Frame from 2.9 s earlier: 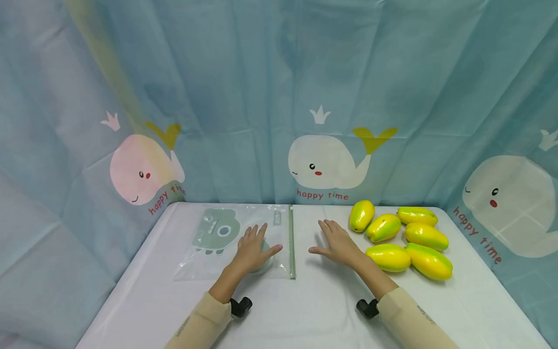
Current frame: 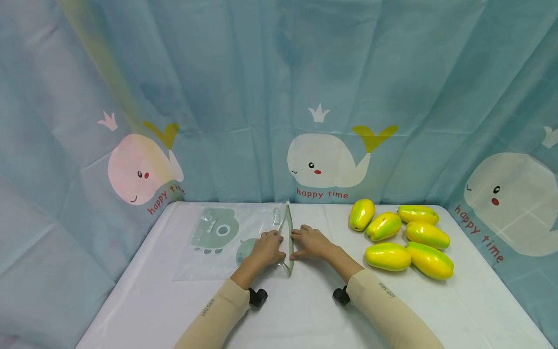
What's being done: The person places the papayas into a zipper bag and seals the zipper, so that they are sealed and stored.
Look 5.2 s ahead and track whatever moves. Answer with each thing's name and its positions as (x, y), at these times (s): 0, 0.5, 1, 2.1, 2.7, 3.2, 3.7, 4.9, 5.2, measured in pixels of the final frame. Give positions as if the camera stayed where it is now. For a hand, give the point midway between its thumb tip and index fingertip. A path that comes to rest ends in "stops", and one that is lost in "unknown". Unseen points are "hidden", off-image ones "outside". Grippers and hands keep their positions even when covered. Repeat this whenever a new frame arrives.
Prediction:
yellow-green papaya: (388, 256) (388, 256) (388, 256) (388, 256) (386, 257) (375, 253) (346, 238) (296, 225) (292, 225)
right hand: (285, 249) (302, 241) (339, 244) (380, 259) (379, 258) (372, 253) (343, 235) (291, 220) (288, 219)

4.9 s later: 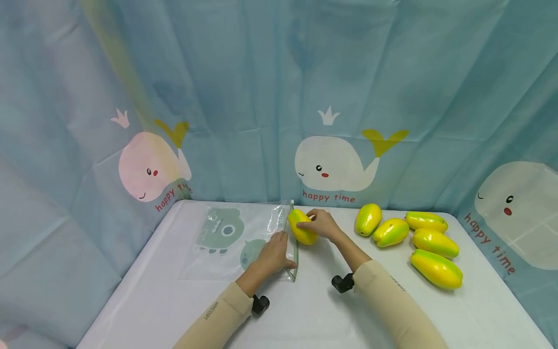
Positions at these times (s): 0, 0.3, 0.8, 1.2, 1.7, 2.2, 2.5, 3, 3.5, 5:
yellow-green papaya: (302, 227) (298, 227) (295, 224) (295, 225) (293, 225) (295, 228) (294, 227) (290, 219) (290, 221) (273, 220)
left hand: (286, 251) (287, 250) (285, 250) (278, 248) (274, 245) (274, 241) (273, 238) (280, 236) stops
right hand: (297, 222) (293, 221) (291, 220) (290, 220) (288, 221) (290, 224) (289, 224) (289, 218) (288, 220) (307, 215)

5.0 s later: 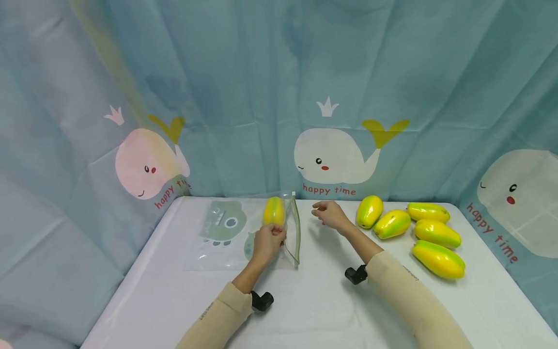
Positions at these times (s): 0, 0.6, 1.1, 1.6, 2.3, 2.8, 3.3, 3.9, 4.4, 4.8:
yellow-green papaya: (392, 224) (392, 224) (392, 224) (391, 225) (389, 225) (389, 224) (390, 215) (366, 209) (340, 211) (324, 212)
right hand: (308, 210) (350, 198) (382, 200) (396, 215) (390, 220) (391, 215) (390, 204) (365, 198) (338, 200) (323, 203)

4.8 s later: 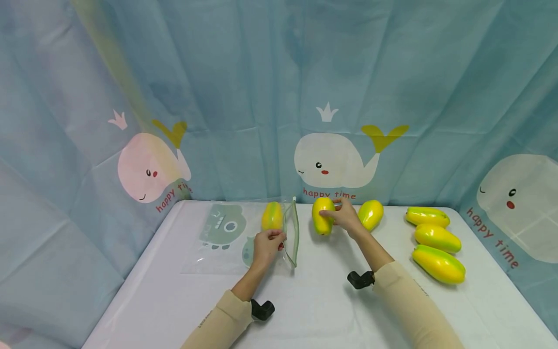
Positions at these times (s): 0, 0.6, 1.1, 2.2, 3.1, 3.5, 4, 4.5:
yellow-green papaya: (323, 215) (304, 221) (294, 225) (283, 211) (275, 216) stops
right hand: (323, 207) (302, 212) (290, 217) (284, 216) (312, 206) (341, 201) (370, 201) (373, 209)

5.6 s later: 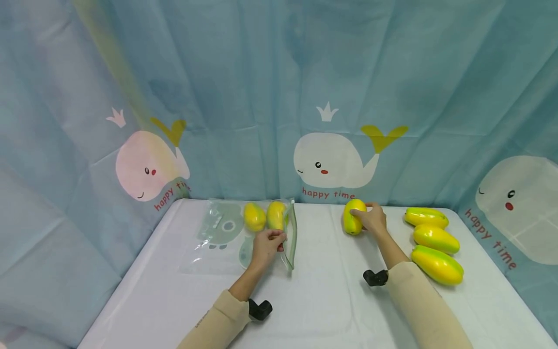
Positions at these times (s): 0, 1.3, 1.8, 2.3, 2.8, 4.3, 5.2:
yellow-green papaya: (354, 216) (307, 222) (296, 225) (292, 229) (283, 219) (278, 216) (278, 216)
right hand: (357, 209) (303, 214) (293, 217) (287, 221) (285, 216) (296, 217) (344, 219)

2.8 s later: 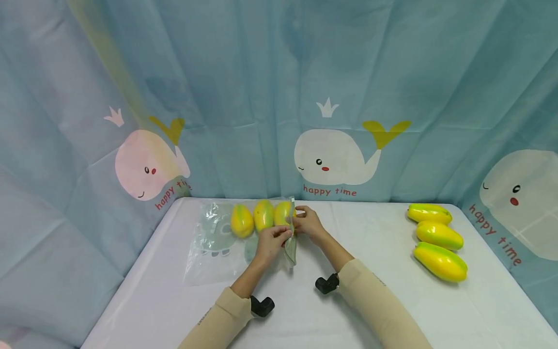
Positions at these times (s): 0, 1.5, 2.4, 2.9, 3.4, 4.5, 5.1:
right hand: (286, 214) (297, 215) (346, 216) (380, 227) (414, 241) (433, 261) (428, 258)

